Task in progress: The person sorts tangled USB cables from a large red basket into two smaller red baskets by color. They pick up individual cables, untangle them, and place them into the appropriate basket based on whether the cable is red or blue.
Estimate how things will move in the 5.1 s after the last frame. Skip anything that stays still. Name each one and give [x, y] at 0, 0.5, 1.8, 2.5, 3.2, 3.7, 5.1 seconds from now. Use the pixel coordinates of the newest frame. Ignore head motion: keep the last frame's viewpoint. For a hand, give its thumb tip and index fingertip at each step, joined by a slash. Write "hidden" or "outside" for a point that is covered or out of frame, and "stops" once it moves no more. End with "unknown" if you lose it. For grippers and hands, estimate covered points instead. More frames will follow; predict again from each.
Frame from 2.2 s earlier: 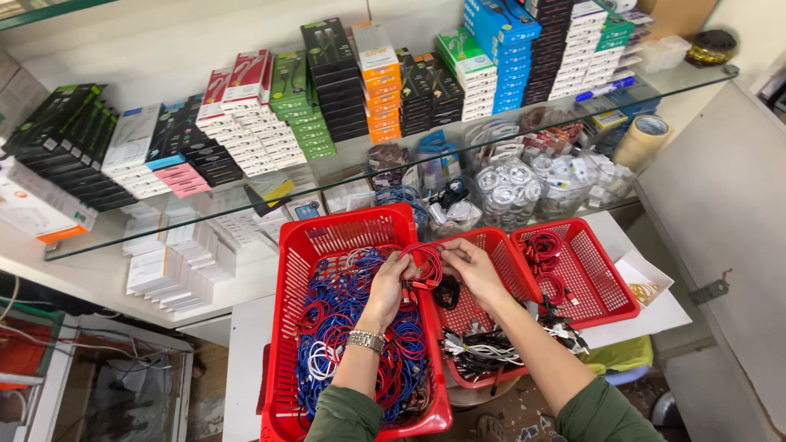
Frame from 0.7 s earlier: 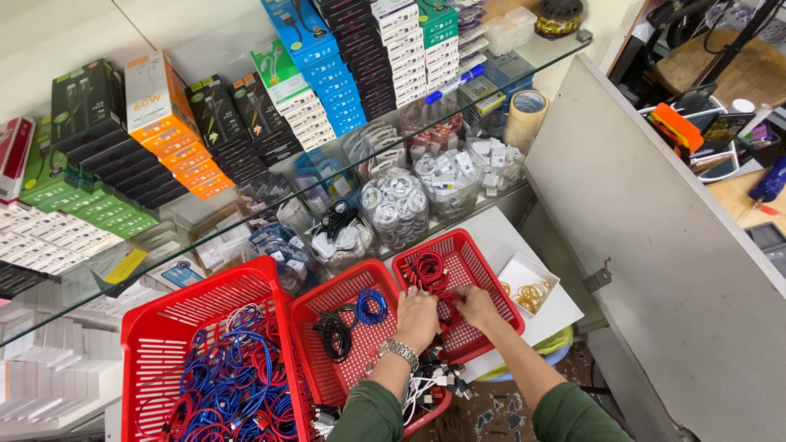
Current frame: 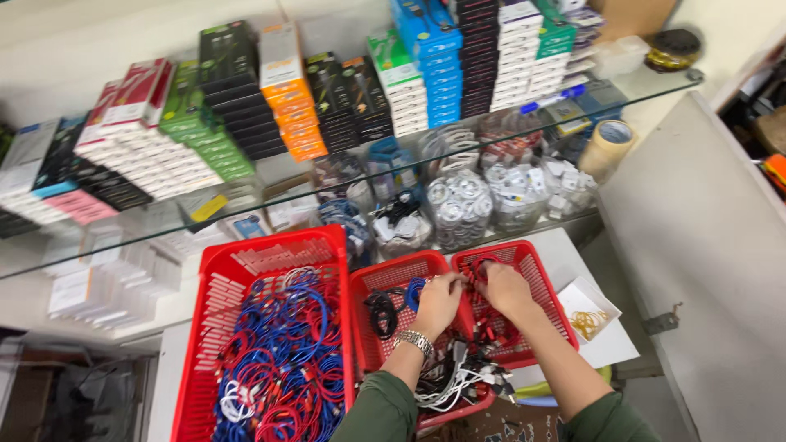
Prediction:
blue USB cable: hidden hidden [243, 324] [255, 260] [292, 284] [293, 284] [303, 292]
left hand: [461, 282]/[467, 280] [307, 295]/[315, 289] [190, 323]/[210, 309] [236, 339]/[238, 335] [237, 325]/[243, 328] [283, 296]/[284, 295] [232, 301]/[247, 301]
right hand: [481, 286]/[488, 276] [340, 286]/[341, 284] [277, 310]/[284, 310] [264, 222]/[261, 227] [366, 236]/[359, 241] [342, 255]/[335, 259] [366, 284]/[368, 279]

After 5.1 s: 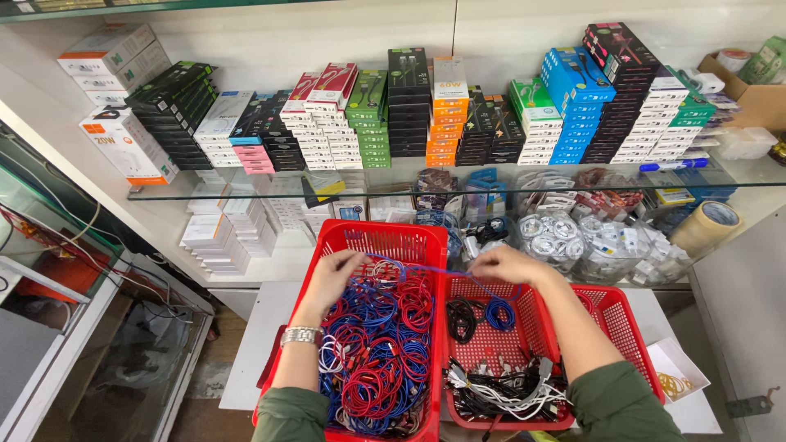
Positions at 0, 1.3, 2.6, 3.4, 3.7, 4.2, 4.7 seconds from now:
blue USB cable: [415, 266] [403, 246] [398, 266] [367, 259] [400, 264] stops
left hand: [363, 254]/[372, 259] [376, 256]/[374, 256] [400, 262]/[397, 281] [376, 264]/[370, 268] [409, 294]/[407, 291] [393, 244]/[404, 251] [418, 290]/[407, 289]
right hand: [469, 275]/[467, 272] [476, 263]/[479, 250] [415, 271]/[415, 266] [395, 281]/[388, 288] [420, 255]/[418, 252] [409, 269]/[402, 274] [433, 259]/[432, 257]

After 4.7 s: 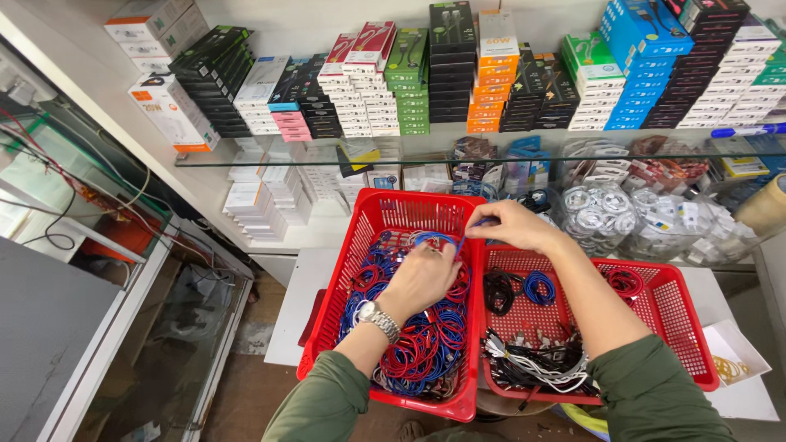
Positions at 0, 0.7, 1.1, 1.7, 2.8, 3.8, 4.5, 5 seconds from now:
blue USB cable: [440, 238] [431, 225] [400, 224] [393, 246] [395, 249] [390, 245] [489, 261] [547, 273]
left hand: [455, 267]/[443, 264] [420, 207]/[430, 205] [417, 242]/[407, 236] [386, 259]/[373, 254] [399, 244]/[404, 272] [387, 224]/[394, 231] [488, 254]/[489, 267] [536, 277]/[534, 258]
right hand: [472, 235]/[471, 233] [433, 250]/[428, 263] [452, 248]/[449, 248] [484, 227]/[481, 232] [438, 237]/[434, 240] [403, 278]/[397, 275] [492, 273]/[491, 240] [539, 268]/[545, 265]

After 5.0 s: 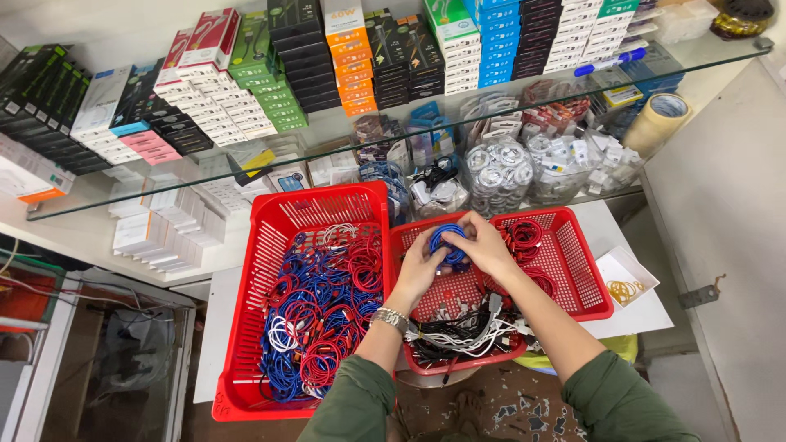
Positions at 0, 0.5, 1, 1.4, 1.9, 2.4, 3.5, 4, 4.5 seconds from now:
blue USB cable: [448, 243] [464, 252] stops
red USB cable: hidden hidden hidden hidden hidden [294, 259] [289, 270] [287, 270] [360, 244]
coiled white USB cable: [281, 334] [281, 334] [281, 334] [281, 334] [281, 334] [273, 294] hidden [257, 321] [257, 321]
left hand: [444, 248]/[441, 229] [462, 260]/[451, 251] [415, 234]/[421, 228] [307, 270]/[309, 269] [317, 314]/[306, 289] [286, 260]/[287, 242] [267, 236]/[289, 233] [229, 237]/[254, 243] [256, 265]/[268, 273]
right hand: [447, 237]/[455, 232] [474, 243]/[469, 239] [432, 220]/[437, 218] [348, 271]/[344, 260] [350, 248]/[348, 237] [313, 280]/[312, 247] [299, 288]/[301, 295] [302, 250]/[313, 259] [379, 222]/[381, 226]

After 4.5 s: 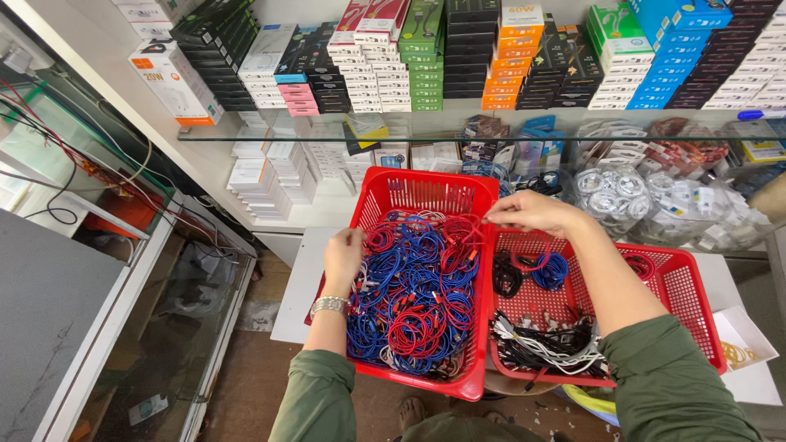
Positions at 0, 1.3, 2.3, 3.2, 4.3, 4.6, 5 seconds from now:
red USB cable: [464, 233] [466, 256] [456, 234] [449, 232] [453, 241] [445, 229] [425, 220]
left hand: [359, 229]/[365, 239] [403, 262]/[396, 254] [386, 219]/[389, 229] [346, 225]/[356, 226] [443, 228]/[449, 241] [422, 213]/[433, 224] [406, 220]/[414, 239]
right hand: [491, 216]/[488, 221] [534, 254]/[534, 266] [480, 216]/[478, 230] [545, 242]/[539, 232] [450, 270]/[446, 276] [486, 230]/[467, 229] [536, 173]/[533, 186]

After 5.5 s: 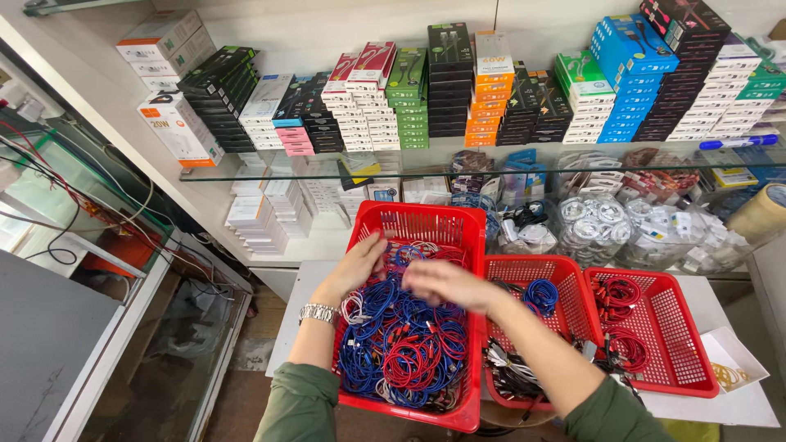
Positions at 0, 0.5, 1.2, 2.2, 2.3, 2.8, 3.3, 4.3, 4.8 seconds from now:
red USB cable: [395, 255] [400, 249] [406, 242] [454, 269] [445, 260] [413, 242] [421, 254] [455, 264] [466, 263]
left hand: [388, 238]/[399, 232] [393, 231]/[410, 227] [369, 215]/[380, 223] [429, 266]/[423, 293] [423, 236]/[424, 267] [430, 248]/[419, 255] [418, 223]/[430, 225] [445, 259]/[451, 258] [457, 258]/[460, 258]
right hand: [411, 280]/[410, 291] [414, 290]/[403, 302] [461, 257]/[463, 273] [535, 232]/[539, 233] [522, 241]/[526, 240] [482, 262]/[474, 263] [438, 303]/[429, 296] [475, 260]/[476, 246] [479, 270]/[485, 254]

